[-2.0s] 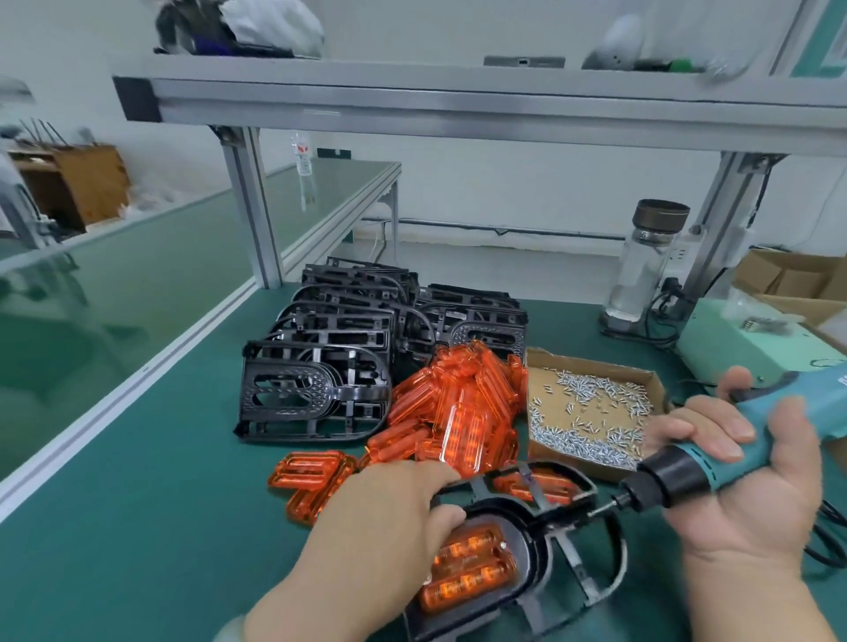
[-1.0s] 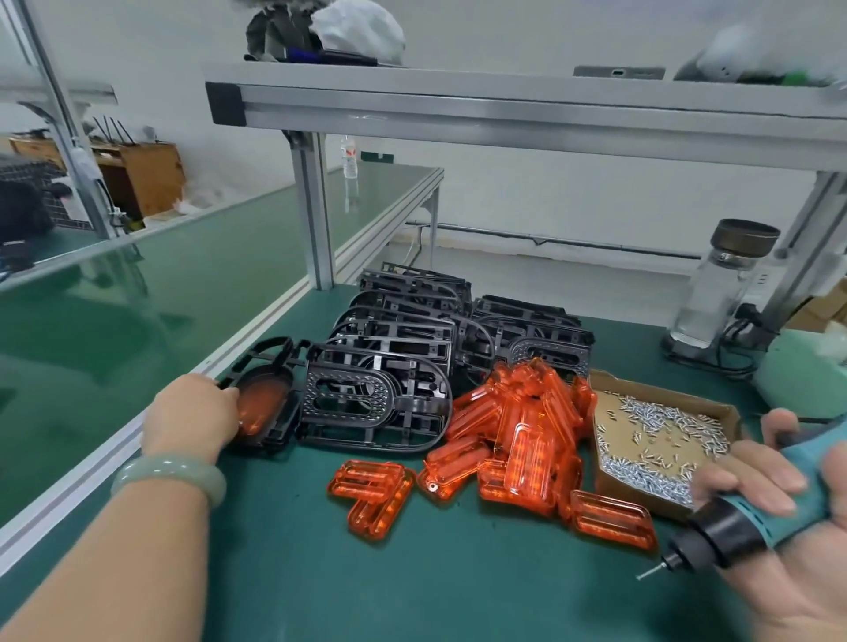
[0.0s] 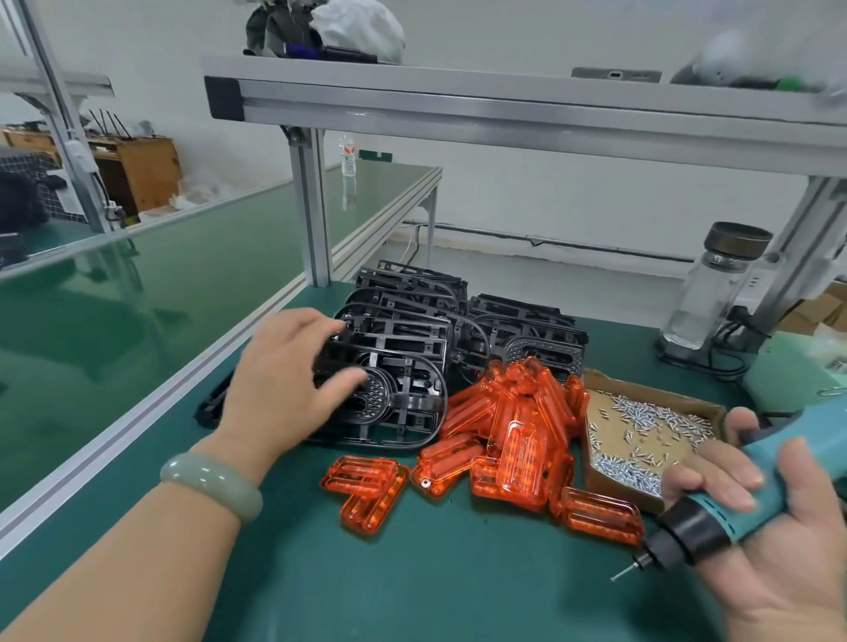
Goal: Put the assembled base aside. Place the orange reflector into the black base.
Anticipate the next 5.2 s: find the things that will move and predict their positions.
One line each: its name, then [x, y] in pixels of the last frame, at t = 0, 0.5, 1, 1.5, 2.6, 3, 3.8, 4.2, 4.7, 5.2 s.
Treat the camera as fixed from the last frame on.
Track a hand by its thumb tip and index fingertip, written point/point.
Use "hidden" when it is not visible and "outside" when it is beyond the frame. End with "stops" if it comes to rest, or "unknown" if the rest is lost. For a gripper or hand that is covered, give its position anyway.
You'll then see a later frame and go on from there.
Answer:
teal electric screwdriver: [768, 483] [773, 473] [789, 475] [813, 485] [807, 489] [796, 487] stops
black plastic base: [377, 397] [381, 396] [415, 383] [529, 612] [518, 590] stops
orange reflector: [360, 475] [360, 475] [360, 475] [360, 475] [360, 479] [392, 467] [420, 453] [441, 471] [504, 592] [510, 599]
left hand: [355, 369]/[335, 324] [376, 408]/[381, 336] [374, 390]/[401, 357] outside [363, 504]/[349, 428] [383, 478]/[387, 448] [415, 471]/[409, 422] [427, 490]/[427, 432] [496, 581]/[514, 511] [489, 595]/[514, 555]
right hand: [729, 421]/[683, 400] [728, 428]/[698, 408] [809, 449]/[748, 419] outside/[771, 418] [845, 457]/[766, 419] [834, 456]/[755, 420] [832, 454]/[753, 421] [832, 454]/[750, 418] [815, 442]/[751, 421] [816, 437]/[751, 419]

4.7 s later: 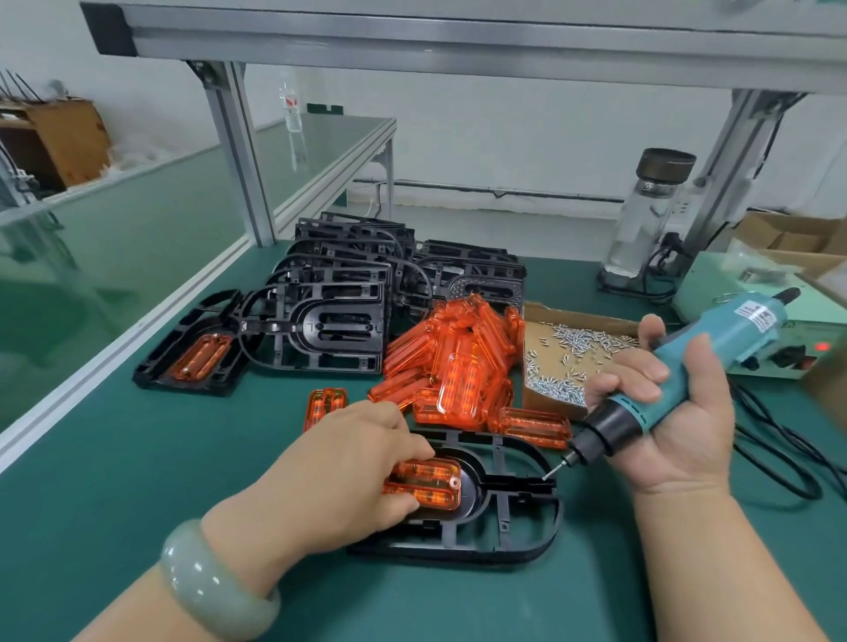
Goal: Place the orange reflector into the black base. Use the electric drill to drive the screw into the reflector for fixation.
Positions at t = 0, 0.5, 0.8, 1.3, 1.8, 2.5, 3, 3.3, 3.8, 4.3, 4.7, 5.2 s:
teal electric screwdriver: [679, 373] [682, 373] [681, 374] [687, 375] [701, 365] [702, 363] [702, 363] [703, 366] [699, 364] [671, 376] stops
orange reflector: [418, 483] [422, 488] [425, 488] [466, 486] [482, 475] stops
left hand: [432, 488]/[450, 429] [428, 501]/[451, 467] [420, 492]/[439, 485] [458, 484]/[483, 464] [484, 446]/[492, 433] [545, 372]/[558, 374] [553, 356]/[553, 366] [570, 357]/[563, 366] [515, 283]/[541, 281] [471, 403]/[472, 380] [484, 398]/[496, 404] [489, 404]/[503, 428]
right hand: [698, 329]/[651, 320] [699, 325]/[651, 319] [693, 332]/[655, 321] [708, 335]/[663, 318] [739, 334]/[674, 311] [740, 331]/[671, 312] [736, 333]/[672, 312] [740, 332]/[675, 313] [730, 323]/[670, 310] [678, 330]/[658, 325] stops

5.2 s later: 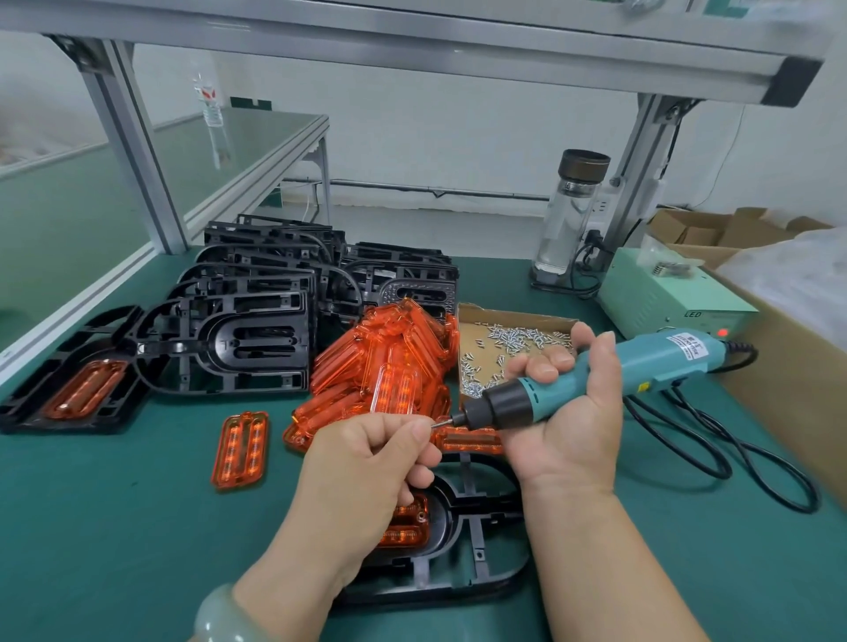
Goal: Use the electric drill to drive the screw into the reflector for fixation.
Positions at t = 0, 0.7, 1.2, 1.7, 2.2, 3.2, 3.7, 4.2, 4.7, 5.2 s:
teal electric screwdriver: [593, 380] [595, 377] [589, 386] [600, 384] [609, 364] [576, 324] [574, 318] [517, 309] [553, 325] [525, 316]
small silver screw: [433, 425] [430, 425] [430, 426] [428, 439] [455, 468] [446, 499] [446, 503] hidden hidden hidden
left hand: [421, 419]/[435, 444] [416, 416]/[428, 451] [414, 427]/[429, 430] [396, 443]/[403, 432] [425, 484]/[430, 473] [422, 490]/[436, 479] [423, 492]/[437, 476] [426, 487]/[437, 475] [427, 497]/[439, 484] [426, 495]/[434, 495]
right hand: [600, 329]/[579, 327] [593, 333]/[570, 326] [603, 335]/[580, 334] [605, 336]/[583, 333] [593, 327]/[576, 324] [512, 326]/[505, 320] [489, 333]/[489, 321] [436, 349]/[430, 313] [479, 352]/[459, 321] [450, 361]/[445, 333]

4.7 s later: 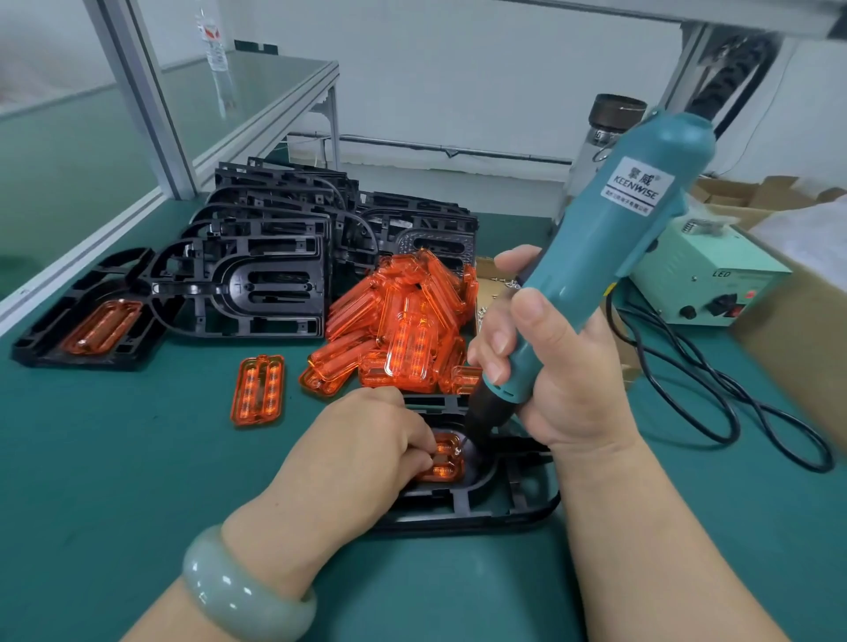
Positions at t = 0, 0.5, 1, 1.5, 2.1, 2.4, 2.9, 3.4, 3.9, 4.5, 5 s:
teal electric screwdriver: [593, 258] [562, 251] [578, 268] [607, 275] [629, 276] [670, 264] [721, 291] [705, 296] [692, 301] [691, 305] [668, 308]
left hand: [444, 440]/[455, 429] [442, 438]/[450, 439] [444, 438]/[450, 433] [444, 429]/[455, 417] [454, 428]/[457, 415] [455, 427]/[457, 416] [494, 303]/[509, 301] [515, 328]/[520, 335] [510, 325]/[512, 333] [535, 292]/[537, 296] [445, 314]/[456, 293]
right hand: [515, 283]/[488, 259] [480, 297]/[474, 269] [486, 311]/[489, 283] [527, 293]/[505, 264] [545, 287]/[525, 262] [613, 260]/[554, 240] [698, 250]/[652, 236] [697, 262]/[659, 244] [679, 268]/[649, 247] [679, 269]/[649, 248] [660, 274]/[635, 254]

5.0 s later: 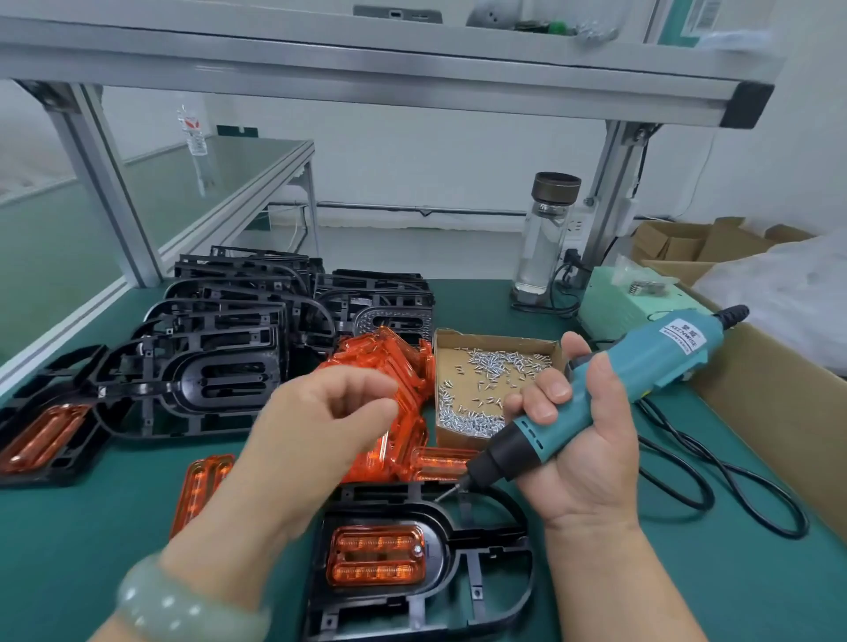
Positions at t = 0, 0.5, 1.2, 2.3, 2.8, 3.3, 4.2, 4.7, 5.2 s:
teal electric screwdriver: [606, 390] [564, 405] [566, 409] [570, 403] [571, 406] [584, 404] [552, 381] [532, 375] [520, 371]
small silver screw: hidden hidden [392, 465] [401, 467] [399, 465] [403, 478] [388, 535] [377, 552] [373, 559]
left hand: [392, 406]/[401, 387] [362, 471]/[367, 440] [382, 472]/[398, 472] [391, 461]/[395, 496] [384, 468]/[395, 477] [358, 507]/[364, 510] [388, 577]/[387, 523] [393, 592]/[382, 537] [389, 591]/[382, 536]
right hand: [595, 357]/[570, 338] [573, 358]/[546, 350] [588, 356]/[557, 352] [575, 361]/[549, 350] [581, 360]/[552, 349] [596, 363]/[566, 348] [506, 356]/[490, 345] [475, 362]/[464, 353] [457, 367]/[448, 358]

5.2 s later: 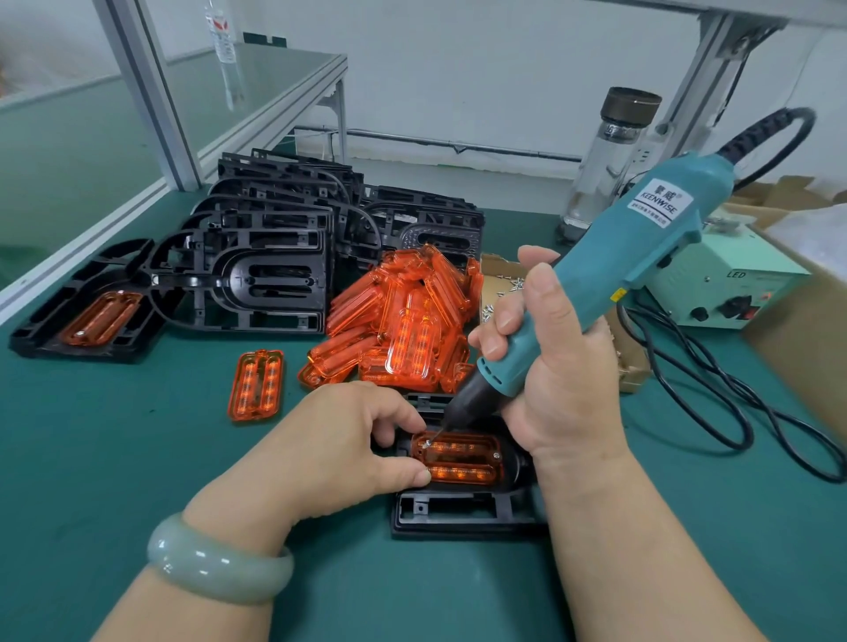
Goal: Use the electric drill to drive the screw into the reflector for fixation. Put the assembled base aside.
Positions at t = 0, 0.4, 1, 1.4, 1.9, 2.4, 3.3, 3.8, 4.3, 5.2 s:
teal electric screwdriver: [598, 275] [591, 267] [536, 243] [540, 246] [535, 246] [547, 253] [570, 265] [689, 290] [702, 309] [650, 315]
black plastic base: [476, 473] [476, 473] [476, 473] [476, 473] [476, 473] [476, 473] [476, 473] [476, 473] [513, 471] [18, 265]
orange reflector: [455, 459] [455, 459] [455, 459] [455, 459] [455, 459] [455, 459] [455, 459] [455, 459] [488, 464] [59, 282]
left hand: [433, 481]/[428, 433] [435, 481]/[429, 433] [443, 482]/[441, 451] [449, 479]/[453, 444] [450, 483]/[451, 449] [450, 481]/[451, 449] [446, 471]/[435, 430] [470, 460]/[463, 409] [506, 505]/[515, 444] [78, 287]/[54, 312]
right hand: [530, 267]/[518, 259] [515, 272]/[500, 255] [461, 277]/[442, 241] [459, 284]/[440, 253] [453, 289]/[431, 254] [441, 310]/[457, 283] [491, 290]/[468, 264] [662, 268]/[621, 244] [705, 271]/[686, 260] [699, 276]/[651, 257]

